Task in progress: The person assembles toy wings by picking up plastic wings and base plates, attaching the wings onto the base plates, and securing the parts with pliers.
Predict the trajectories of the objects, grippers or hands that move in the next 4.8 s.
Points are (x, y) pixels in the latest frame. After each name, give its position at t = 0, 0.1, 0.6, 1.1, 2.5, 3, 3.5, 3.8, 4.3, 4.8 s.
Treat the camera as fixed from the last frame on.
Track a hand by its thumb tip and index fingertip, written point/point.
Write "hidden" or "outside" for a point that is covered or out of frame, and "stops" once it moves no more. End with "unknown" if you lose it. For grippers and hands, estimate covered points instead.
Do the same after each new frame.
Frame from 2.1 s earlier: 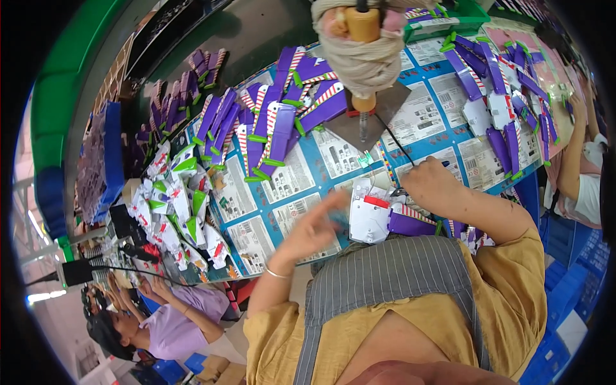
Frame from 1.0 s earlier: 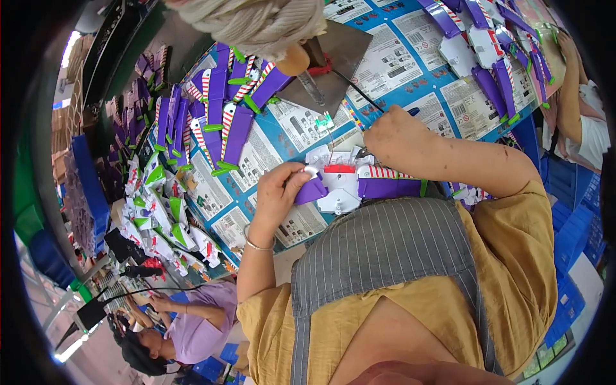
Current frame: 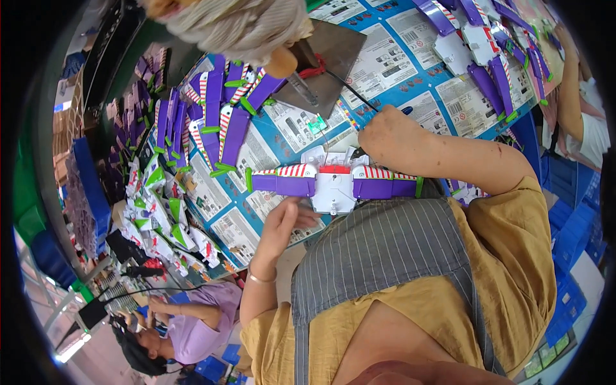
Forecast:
blue-handled pliers: (360, 151) (361, 150) (355, 122) (344, 123) (327, 93) (328, 95) (328, 97) (333, 97) (378, 130) (386, 126)
white base plate with one purple wing: (334, 188) (333, 186) (345, 175) (339, 171) (317, 143) (319, 146) (318, 146) (323, 146) (363, 180) (372, 171)
purple striped toy wing: (282, 180) (282, 175) (286, 157) (284, 151) (267, 119) (268, 120) (267, 120) (271, 119) (316, 155) (328, 147)
left hand: (293, 200)/(303, 196) (294, 183)/(314, 178) (317, 160)/(324, 146) (311, 154)/(319, 143) (280, 121)/(297, 110) (281, 122)/(296, 111) (280, 123)/(295, 112) (286, 121)/(300, 112) (327, 181)/(338, 166) (174, 258)/(167, 261)
right hand: (380, 149)/(382, 146) (382, 148)/(384, 145) (381, 117)/(378, 108) (367, 130)/(367, 127) (347, 95)/(347, 94) (350, 96)/(345, 97) (351, 97)/(347, 97) (354, 97)/(350, 97) (390, 126)/(390, 125) (396, 125)/(394, 118)

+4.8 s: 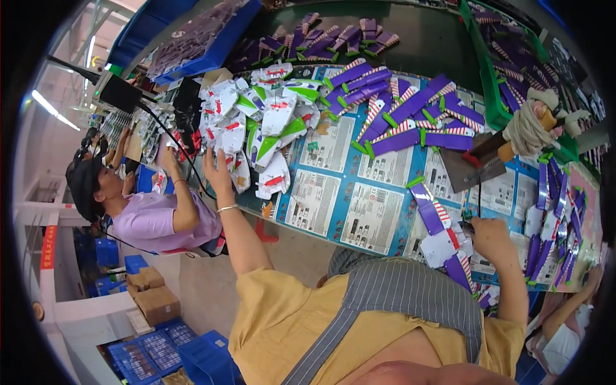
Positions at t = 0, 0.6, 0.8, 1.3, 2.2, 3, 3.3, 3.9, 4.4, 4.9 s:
blue-handled pliers: (468, 227) (521, 256) (558, 251) (543, 209) (491, 127) (506, 132) (515, 165) (539, 184) (512, 248) (504, 225)
white base plate with one purple wing: (442, 245) (490, 249) (537, 223) (566, 222) stops
purple striped toy wing: (428, 207) (488, 205) (550, 183) (581, 196) stops
white base plate with red bar: hidden (261, 139) (285, 139) (349, 131) (389, 146) (379, 141) (394, 173) (437, 231) (446, 235) (440, 231)
purple striped toy wing: hidden hidden hidden hidden hidden hidden (492, 128) (516, 184) (481, 230) (393, 144)
white base plate with red bar: hidden hidden hidden (343, 169) (392, 198) (389, 203) stops
white base plate with red bar: (273, 177) (273, 177) (273, 177) (379, 147) (416, 149) stops
left hand: (223, 154)/(212, 150) (277, 166)/(265, 153) (296, 169)/(286, 153) (361, 179)/(354, 156) (381, 197)/(394, 181) (371, 141)/(376, 110) (388, 169)/(398, 139) (432, 232)/(449, 216) (451, 243)/(468, 221) (394, 139)/(396, 127)
right hand: (474, 232)/(476, 227) (514, 248)/(515, 242) (555, 243)/(556, 238) (574, 239)/(577, 237) (485, 127)/(487, 117) (494, 129)/(494, 128) (513, 144)/(507, 146) (527, 178)/(531, 175) (502, 235)/(504, 231) (499, 214)/(498, 208)

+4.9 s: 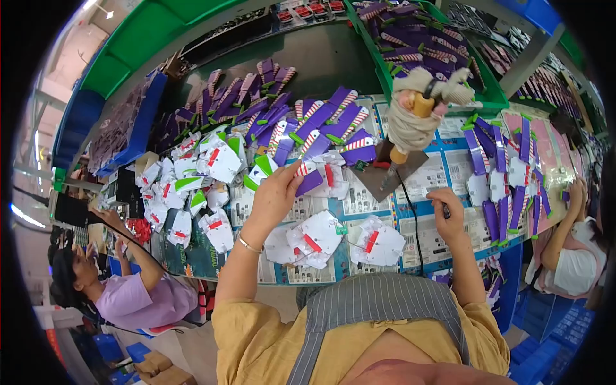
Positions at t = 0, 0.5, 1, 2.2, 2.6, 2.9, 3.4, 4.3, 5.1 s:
blue-handled pliers: (446, 210) (428, 212) (430, 211) hidden (473, 226) (441, 243) (429, 246) hidden hidden
purple striped toy wing: (308, 179) (300, 204) stops
purple striped toy wing: hidden hidden hidden (401, 111) (439, 237) (416, 261) (403, 256) (410, 236) (396, 251)
purple striped toy wing: (280, 81) (280, 81) (278, 97) (341, 123) (349, 118) (349, 118) (349, 118) hidden hidden
purple striped toy wing: hidden hidden hidden (243, 111) (250, 108) (261, 113) (256, 112) hidden hidden
left hand: (301, 179)/(300, 165) (286, 114)/(278, 101) (273, 106)/(270, 92) (347, 131)/(341, 114) (259, 127)/(250, 109) (257, 120)/(254, 103) (312, 180)/(314, 163) (364, 255)/(356, 221) (369, 246)/(356, 212)
right hand: (436, 201)/(432, 197) (430, 212)/(423, 198) (431, 212)/(424, 197) (437, 128)/(440, 121) (457, 233)/(460, 220) (426, 261)/(429, 244) (411, 253)/(413, 242) (410, 254)/(405, 248) (406, 259)/(403, 255)

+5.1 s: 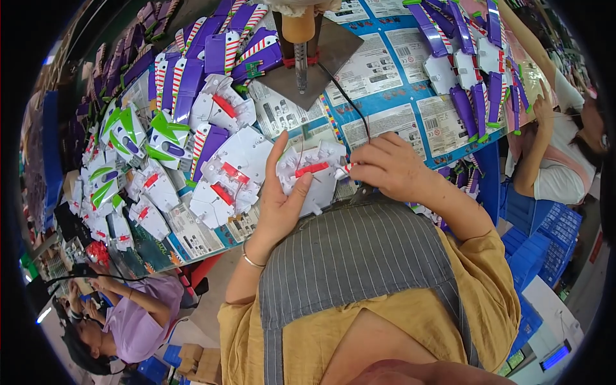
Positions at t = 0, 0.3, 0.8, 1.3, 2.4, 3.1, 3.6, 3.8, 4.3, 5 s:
blue-handled pliers: hidden hidden (354, 173) (336, 146) (321, 126) (314, 93) (312, 94) (313, 95) (316, 93) (380, 140)
white base plate with red bar: (311, 179) (306, 182) (302, 183) (280, 154) (274, 147) (262, 118) (261, 119) (262, 119) (266, 123) (304, 167)
purple striped toy wing: (348, 170) (345, 177) (350, 189) (334, 168) (332, 165) (326, 142) (327, 142) (328, 142) (330, 140) (359, 181)
left hand: (309, 175)/(278, 135) (304, 178)/(280, 139) (304, 177)/(281, 135) (309, 169)/(301, 153) (300, 158)/(291, 144) (288, 127)/(275, 110) (287, 126)/(273, 111) (288, 127)/(275, 111) (296, 134)/(280, 115) (203, 136)/(187, 113)
right hand: (365, 178)/(359, 174) (361, 187)/(353, 183) (355, 179)/(329, 159) (342, 152)/(328, 131) (342, 128)/(340, 119) (332, 98)/(329, 94) (332, 100)/(329, 95) (332, 100)/(330, 94) (334, 101)/(331, 96) (383, 140)/(371, 122)

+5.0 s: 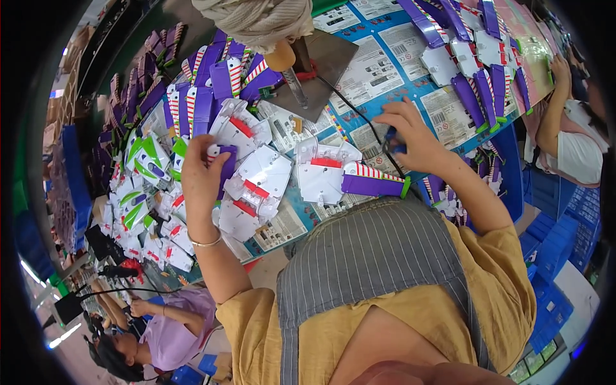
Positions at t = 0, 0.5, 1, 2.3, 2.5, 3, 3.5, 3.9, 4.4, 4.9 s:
blue-handled pliers: (391, 141) (344, 155) (383, 131) (368, 142) (381, 145) (337, 147) (342, 137) (343, 132) (329, 105) (327, 103)
white base plate with red bar: (321, 174) (329, 181) (363, 163) (353, 178) (349, 183) (338, 187) (340, 186) (330, 178) (308, 147) (308, 146)
purple striped toy wing: (222, 167) (285, 211) (336, 207) (317, 182) (292, 176) (284, 171) (285, 171) (276, 158) (261, 120) (261, 119)
purple striped toy wing: (374, 182) (377, 182) (414, 163) (403, 170) (405, 183) (388, 193) (388, 191) (383, 186) (374, 155) (376, 152)
white base plate with red bar: (240, 215) (241, 203) (216, 212) stops
left hand: (224, 154)/(207, 134) (277, 223)/(262, 210) (312, 211)/(307, 187) (314, 186)/(305, 181) (307, 187)/(318, 179) (310, 173)/(319, 161) (312, 173)/(320, 161) (302, 161)/(309, 150) (275, 125)/(287, 117) (274, 124)/(291, 115)
right hand: (394, 140)/(379, 124) (359, 160)/(342, 146) (389, 138)/(376, 125) (373, 151)/(359, 138) (374, 154)/(362, 141) (366, 138)/(359, 131) (371, 139)/(363, 128) (362, 130)/(358, 125) (345, 111)/(336, 106) (342, 113)/(336, 105)

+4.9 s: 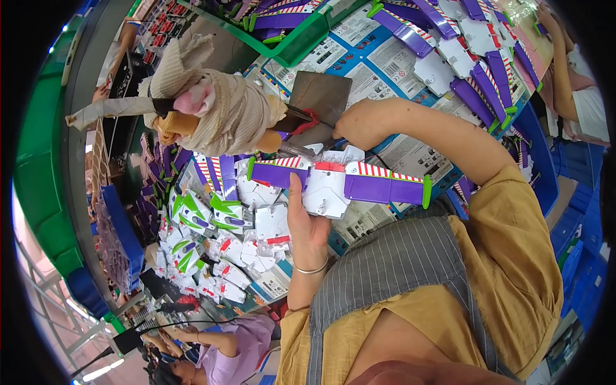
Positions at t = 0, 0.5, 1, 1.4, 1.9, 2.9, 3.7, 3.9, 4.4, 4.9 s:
blue-handled pliers: (337, 141) (338, 141) (387, 148) (386, 189) (439, 90) (465, 44) (400, 97) (397, 99) (401, 81) (374, 82)
white base plate with red bar: (326, 188) (328, 190) (369, 220) (371, 220) (402, 103) (448, 53) (442, 53) stops
purple striped toy wing: (279, 172) (280, 176) (327, 213) (324, 217) (367, 62) (417, 20) (410, 16) stops
purple striped toy wing: (386, 185) (388, 187) (417, 215) (419, 222) (439, 138) hidden (479, 87) stops
white base plate with red bar: (272, 227) (272, 227) (272, 227) (274, 224) (335, 214) (338, 208) stops
bunch of purple striped wings: hidden hidden hidden hidden hidden (162, 117) (176, 101) (166, 107) (198, 53) (339, 94)
left hand: (291, 175)/(306, 161) (292, 178)/(307, 163) (335, 243)/(337, 229) (307, 241)/(289, 230) (327, 239)/(330, 235) (264, 206)/(257, 199) (189, 105)/(179, 91) (180, 113)/(173, 97) (220, 83)/(209, 41) (305, 72)/(316, 53)
right hand: (353, 147)/(347, 139) (352, 146)/(345, 141) (389, 175)/(386, 168) (396, 198)/(382, 180) (433, 100)/(430, 79) (468, 52)/(455, 30) (409, 99)/(391, 84) (406, 99)/(390, 85) (396, 78)/(385, 70) (376, 80)/(356, 62)

